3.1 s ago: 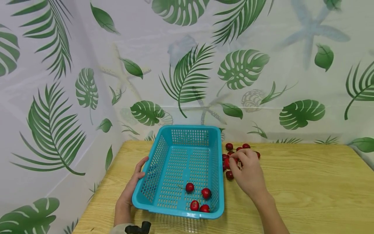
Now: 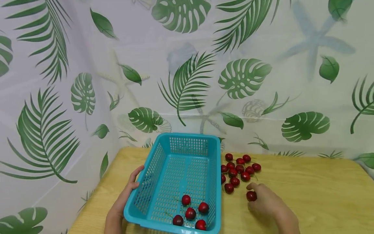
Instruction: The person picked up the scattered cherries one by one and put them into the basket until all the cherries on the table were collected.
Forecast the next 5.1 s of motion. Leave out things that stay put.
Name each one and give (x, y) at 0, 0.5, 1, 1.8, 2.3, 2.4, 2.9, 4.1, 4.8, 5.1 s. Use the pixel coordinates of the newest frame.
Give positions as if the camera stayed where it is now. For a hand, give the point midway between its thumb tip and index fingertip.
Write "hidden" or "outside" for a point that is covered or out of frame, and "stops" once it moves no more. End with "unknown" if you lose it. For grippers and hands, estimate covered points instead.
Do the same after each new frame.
red cherry: (251, 196) (252, 196) (251, 197) (244, 179) (210, 177) (208, 176) (189, 190) (198, 198) (193, 193) (192, 184)
right hand: (248, 190) (249, 190) (259, 192) (249, 181) (222, 175) (219, 176) (203, 188) (204, 192) (204, 182) (228, 169)

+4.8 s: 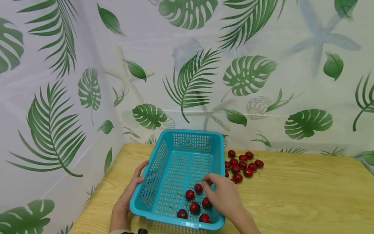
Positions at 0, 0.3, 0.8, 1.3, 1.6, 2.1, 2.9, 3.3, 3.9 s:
red cherry: (198, 188) (195, 178) stops
red cherry: (248, 172) (248, 172) (248, 172) hidden hidden hidden (235, 162) (234, 168) hidden
right hand: (208, 177) (232, 165) (251, 170) (246, 168) (243, 164) (242, 164) (243, 157) (238, 161) (228, 171)

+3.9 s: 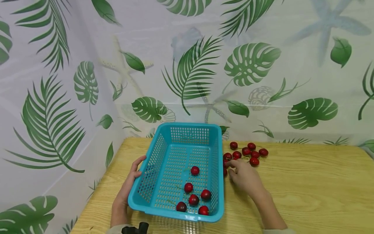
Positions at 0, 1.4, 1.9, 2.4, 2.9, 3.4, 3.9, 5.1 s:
red cherry: hidden (234, 172) (232, 162) (206, 177) (207, 188) (204, 182) (200, 182) (200, 182)
right hand: (230, 164) (235, 160) (235, 151) (209, 168) (209, 177) (207, 173) (228, 155) (239, 169)

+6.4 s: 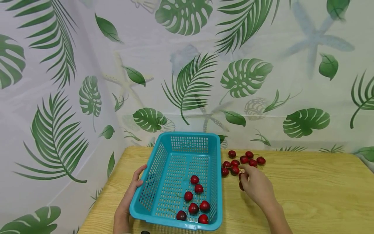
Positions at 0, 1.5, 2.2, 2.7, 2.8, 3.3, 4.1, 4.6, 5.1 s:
red cherry: (242, 185) (207, 186) (208, 196) stops
right hand: (241, 168) (216, 173) (212, 186) (212, 191) (212, 192) (208, 186) (244, 162) (251, 166) (247, 169)

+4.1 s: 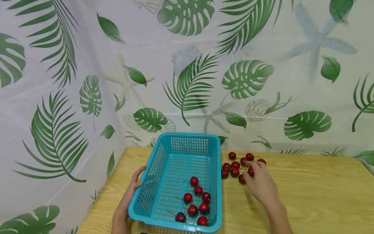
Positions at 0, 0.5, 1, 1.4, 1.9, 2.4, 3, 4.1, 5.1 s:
red cherry: (243, 179) (243, 179) (246, 180) (239, 181) (239, 181) (239, 177) (230, 170) (188, 212) (192, 219)
right hand: (244, 164) (251, 168) (248, 171) (245, 175) (249, 180) (249, 177) (240, 170) (202, 199) (198, 196)

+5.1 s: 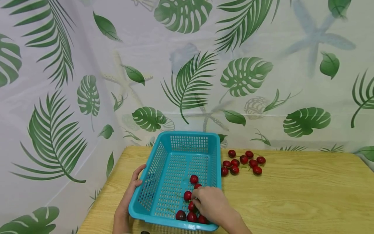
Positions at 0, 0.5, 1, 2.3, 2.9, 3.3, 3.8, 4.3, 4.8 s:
dark red cherry: (235, 162) (235, 162) (235, 162) (235, 162) (235, 165) (235, 168) (231, 172) (233, 176) (233, 162)
red cherry: (234, 170) (234, 170) (234, 170) hidden (247, 170) stops
right hand: (198, 194) (227, 162) (238, 166) (234, 171) (234, 174) (237, 176) (243, 178) (245, 184) (244, 170)

